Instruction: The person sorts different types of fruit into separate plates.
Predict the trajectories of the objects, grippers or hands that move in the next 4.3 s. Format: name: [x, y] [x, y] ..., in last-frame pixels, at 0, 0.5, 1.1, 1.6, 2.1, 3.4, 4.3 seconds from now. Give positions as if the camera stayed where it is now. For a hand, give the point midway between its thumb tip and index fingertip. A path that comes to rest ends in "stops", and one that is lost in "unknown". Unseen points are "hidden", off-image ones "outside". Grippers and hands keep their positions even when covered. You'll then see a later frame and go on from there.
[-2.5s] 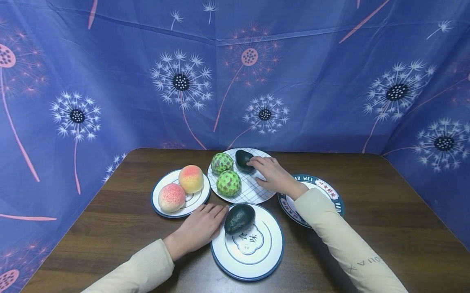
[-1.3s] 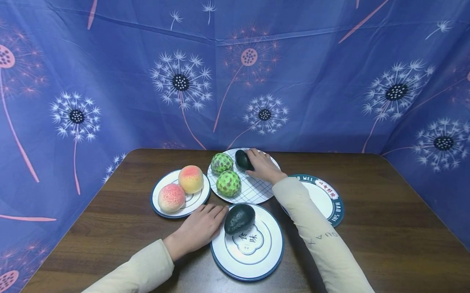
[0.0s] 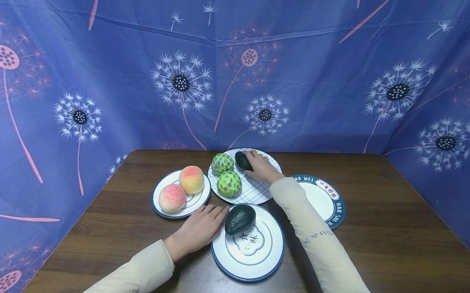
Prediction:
dark green avocado: [245, 161] [247, 162] [248, 162] [252, 165] [255, 173] [258, 198] [258, 217]
right hand: [247, 162] [250, 162] [253, 163] [257, 166] [260, 175] [264, 202] [267, 220]

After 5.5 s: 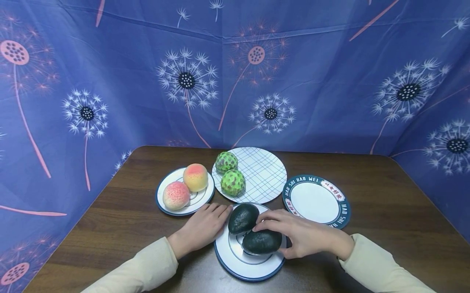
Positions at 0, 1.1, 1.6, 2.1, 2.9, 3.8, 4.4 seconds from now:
left hand: [234, 219] [234, 218] [234, 218] [233, 214] [236, 195] [242, 181] [244, 183]
right hand: [270, 246] [270, 242] [273, 240] [277, 228] [310, 199] [342, 196] [345, 201]

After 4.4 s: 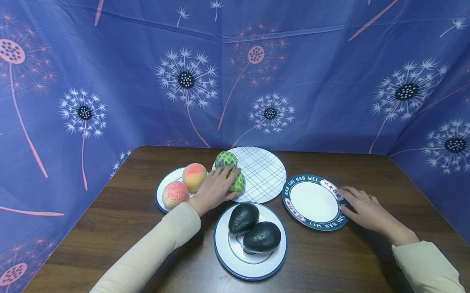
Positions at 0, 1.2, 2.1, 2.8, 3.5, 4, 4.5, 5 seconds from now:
green custard apple: [234, 182] [236, 182] [256, 173] [278, 172] [296, 174] [304, 177] [307, 180] [309, 185]
left hand: [244, 183] [245, 184] [266, 176] [289, 175] [305, 177] [313, 179] [317, 182] [318, 184]

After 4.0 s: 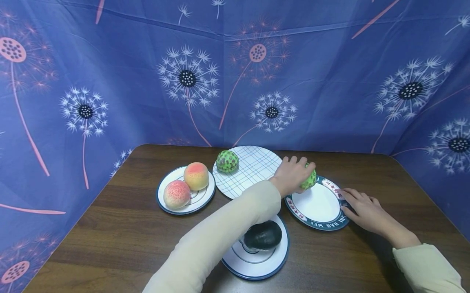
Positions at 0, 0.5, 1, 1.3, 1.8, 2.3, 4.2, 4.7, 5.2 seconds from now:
green custard apple: [305, 177] [309, 179] [311, 184] [310, 186] stops
left hand: [315, 179] [319, 182] [320, 183] [319, 185] [318, 187] [316, 184] [244, 160] [240, 164] [237, 161]

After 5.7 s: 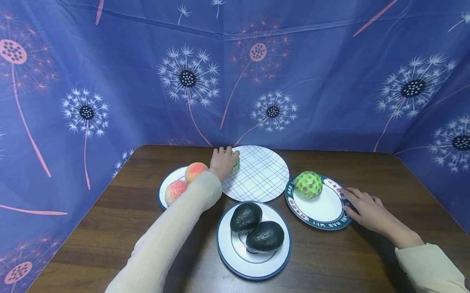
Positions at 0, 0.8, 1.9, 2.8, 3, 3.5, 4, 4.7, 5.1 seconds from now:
green custard apple: [230, 162] [238, 159] [271, 159] [304, 166] [312, 170] [326, 178] [334, 189] [330, 206] [327, 210]
left hand: [237, 161] [246, 159] [280, 161] [314, 172] [321, 177] [336, 183] [344, 196] [341, 213] [337, 216]

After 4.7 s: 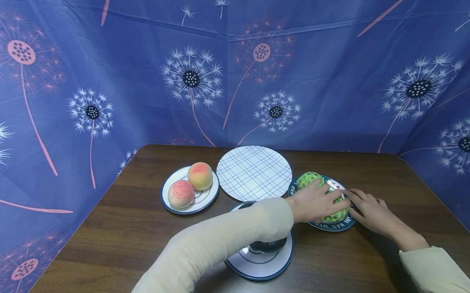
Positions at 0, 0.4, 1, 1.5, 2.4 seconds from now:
left hand: [344, 214] [339, 217] [338, 216] [333, 210] [302, 182]

